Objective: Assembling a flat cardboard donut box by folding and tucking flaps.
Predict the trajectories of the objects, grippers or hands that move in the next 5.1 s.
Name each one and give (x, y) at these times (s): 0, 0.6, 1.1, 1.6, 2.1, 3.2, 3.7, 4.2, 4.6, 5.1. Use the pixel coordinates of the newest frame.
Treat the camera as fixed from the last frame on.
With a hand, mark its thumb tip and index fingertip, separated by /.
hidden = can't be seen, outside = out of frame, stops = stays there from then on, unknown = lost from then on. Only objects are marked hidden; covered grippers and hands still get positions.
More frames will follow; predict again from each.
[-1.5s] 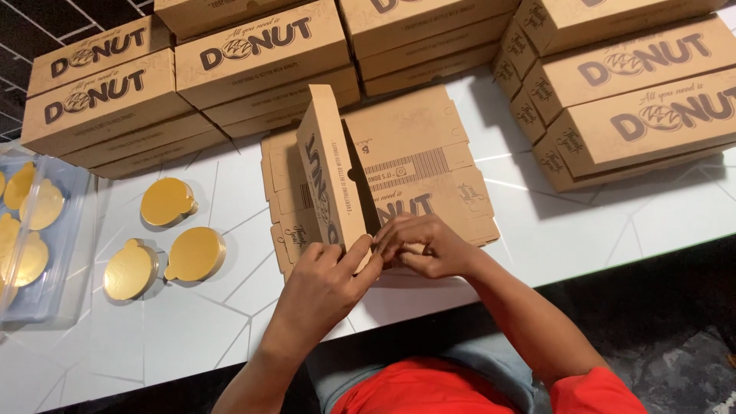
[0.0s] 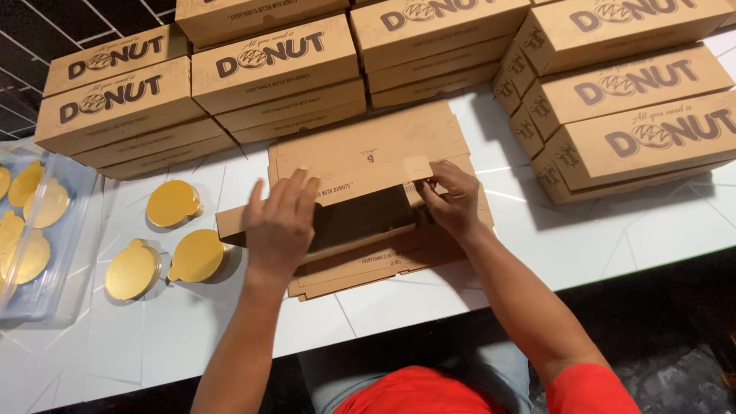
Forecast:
brown cardboard donut box: (333, 219) (330, 230) (319, 226) (319, 221) (315, 224) (322, 229) (320, 229) (314, 223) (315, 213) (316, 218)
left hand: (294, 198)/(316, 182) (380, 186)/(422, 170) (386, 180)/(400, 177) (388, 173)/(405, 166) (380, 172)/(404, 156) (417, 197)/(422, 178) (398, 222)/(388, 219) (393, 205)/(387, 206) (386, 207)/(384, 211) (387, 214)/(386, 218)
right hand: (418, 176)/(415, 176) (415, 179)/(408, 178) (413, 177)/(403, 176) (407, 178)/(401, 176) (408, 203)/(396, 173) (412, 196)/(413, 184) (410, 200)/(408, 199) (410, 197)/(411, 197) (407, 199)/(407, 197) (405, 200)/(404, 200)

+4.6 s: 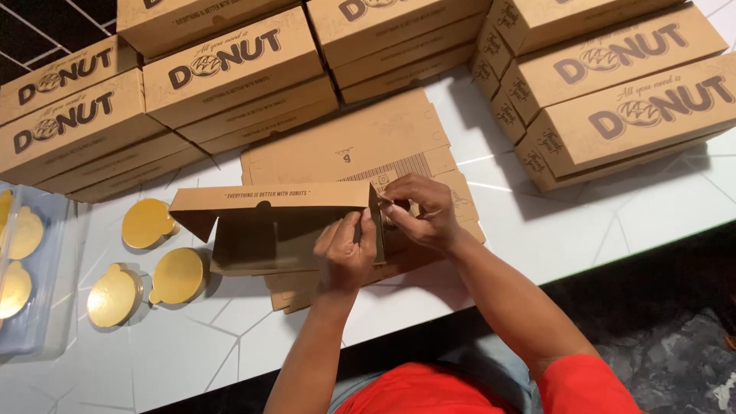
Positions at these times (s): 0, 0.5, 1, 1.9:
left hand: (364, 212)/(362, 217) (366, 219)/(365, 223) (360, 216)/(366, 221) (344, 222)/(346, 223)

